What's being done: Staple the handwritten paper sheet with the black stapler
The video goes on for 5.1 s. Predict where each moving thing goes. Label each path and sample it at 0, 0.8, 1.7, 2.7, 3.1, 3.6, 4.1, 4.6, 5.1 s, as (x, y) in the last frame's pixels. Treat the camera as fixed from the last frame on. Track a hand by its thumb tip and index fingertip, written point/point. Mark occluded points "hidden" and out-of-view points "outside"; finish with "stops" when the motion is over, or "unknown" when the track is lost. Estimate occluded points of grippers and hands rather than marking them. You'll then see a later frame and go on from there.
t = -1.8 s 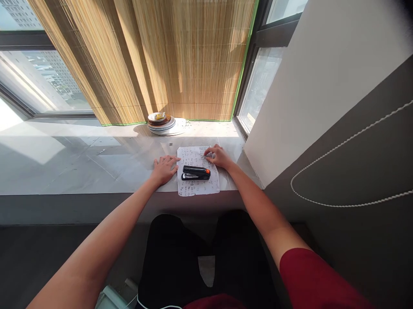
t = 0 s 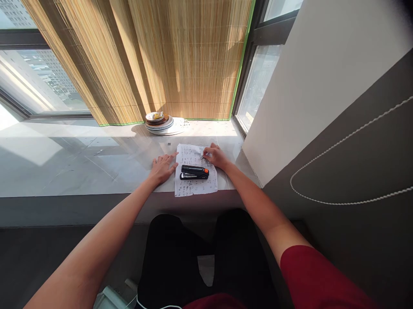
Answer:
right hand: (205, 156)/(204, 156) (205, 156)/(204, 156) (211, 155)/(204, 158) (207, 158)/(200, 160) (211, 156)/(204, 160) (209, 158)/(201, 161) (203, 168)/(198, 154) (202, 169)/(198, 153) (203, 164)/(199, 156)

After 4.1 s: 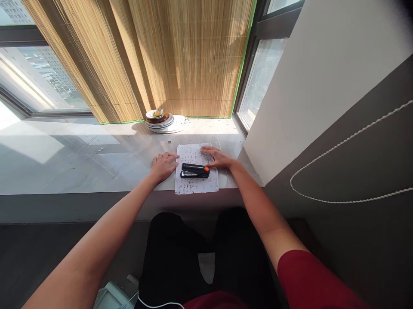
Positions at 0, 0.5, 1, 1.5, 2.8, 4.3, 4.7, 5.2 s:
right hand: (203, 167)/(198, 152) (203, 168)/(198, 151) (204, 162)/(199, 154) (203, 158)/(200, 160) (204, 158)/(203, 159) (204, 158)/(203, 158) (204, 159)/(202, 159) (207, 159)/(206, 161)

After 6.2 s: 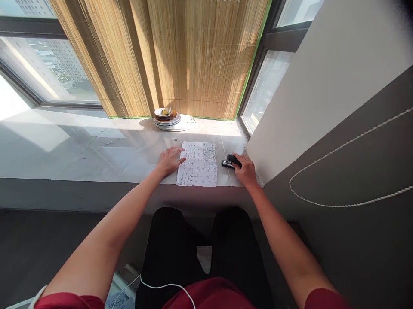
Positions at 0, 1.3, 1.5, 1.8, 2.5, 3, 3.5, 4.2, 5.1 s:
black stapler: (234, 162) (225, 162) (223, 161) (224, 162) (223, 163) (229, 160) (232, 158) (231, 159) (202, 160)
handwritten paper sheet: (197, 164) (200, 164) (199, 164) (200, 163) (199, 163) (199, 162) (207, 162) (206, 165) (202, 167)
left hand: (184, 158)/(184, 151) (218, 177)/(223, 168) (219, 178)/(224, 169) (219, 178)/(225, 169) (218, 178)/(224, 170) (218, 178)/(223, 169) (225, 177)/(225, 164) (207, 168)/(209, 158) (196, 167)/(194, 155)
right hand: (235, 162)/(232, 153) (227, 164)/(219, 155) (228, 164)/(219, 155) (227, 164)/(218, 155) (224, 163)/(214, 157) (231, 162)/(230, 151) (233, 161)/(234, 157) (232, 161)/(234, 156) (205, 161)/(203, 155)

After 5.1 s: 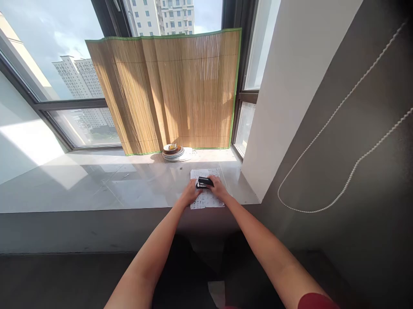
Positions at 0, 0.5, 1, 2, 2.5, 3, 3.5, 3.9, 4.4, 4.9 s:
black stapler: (205, 183) (207, 183) (205, 182) (190, 182) (208, 183) stops
small strip of staples: (181, 168) (181, 168) (181, 168) (181, 168) (181, 168) (181, 168) (181, 168) (181, 168) (186, 173) (191, 180)
small strip of staples: hidden hidden hidden hidden hidden (191, 176) (224, 167) stops
left hand: (201, 190)/(198, 180) (201, 188)/(197, 179) (181, 175)/(189, 175) unknown
right hand: (207, 184)/(206, 179) (217, 187)/(214, 180) (216, 185)/(213, 183) (192, 183)/(187, 183) (192, 181)/(190, 180) (193, 177)/(191, 179) (224, 168)/(223, 168) (226, 173)/(225, 174) (224, 175)/(224, 177) (222, 175)/(222, 177)

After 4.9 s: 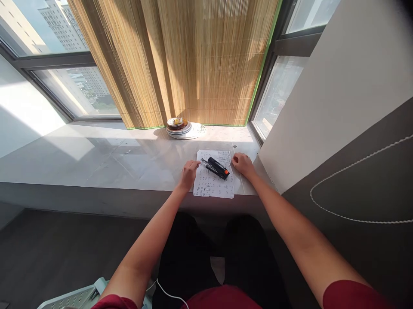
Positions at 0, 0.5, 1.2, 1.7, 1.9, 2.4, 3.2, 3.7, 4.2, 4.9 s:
black stapler: (217, 168) (218, 169) (216, 170) (221, 167) (221, 169) (217, 170) (231, 172) (234, 172) (225, 171) (185, 171)
handwritten paper sheet: (214, 173) (214, 173) (214, 173) (214, 173) (214, 173) (214, 173) (231, 174) (233, 174) (225, 172) (187, 172)
left hand: (196, 165)/(201, 163) (199, 165)/(201, 163) (204, 169)/(205, 168) (203, 170)/(205, 170) (203, 170)/(205, 172) (203, 173)/(202, 170) (157, 167)/(152, 162) stops
right hand: (234, 158)/(233, 161) (217, 172)/(216, 166) (217, 174)/(216, 169) (222, 169)/(221, 163) (224, 169)/(223, 163) (221, 173)/(218, 166) (234, 176)/(232, 169) (230, 153)/(234, 146) (218, 154)/(223, 147) (182, 155)/(188, 145)

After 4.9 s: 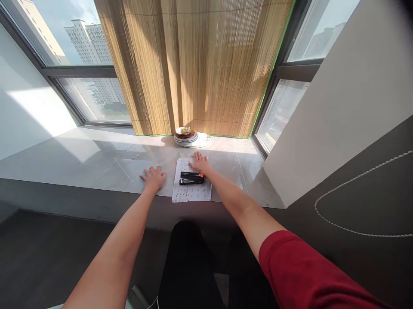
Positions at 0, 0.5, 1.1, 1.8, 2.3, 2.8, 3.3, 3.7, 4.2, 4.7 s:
black stapler: (192, 179) (226, 181) (227, 182) (222, 180) stops
handwritten paper sheet: (192, 179) (225, 182) (226, 183) (219, 182) stops
left hand: (163, 172)/(160, 167) (164, 172)/(160, 167) (163, 172)/(160, 167) (163, 171)/(160, 167) (163, 171)/(159, 167) (162, 171)/(159, 166) (161, 172)/(159, 167) (183, 170)/(186, 167) (207, 173)/(210, 171) (206, 173)/(209, 171)
right hand: (190, 162)/(195, 153) (219, 164)/(224, 157) (224, 165)/(228, 158) (227, 166)/(223, 164) (229, 171)/(224, 164) (229, 171)/(226, 169) (230, 170)/(228, 170) (230, 170)/(230, 171) (233, 171)/(232, 171) (235, 172)/(233, 171)

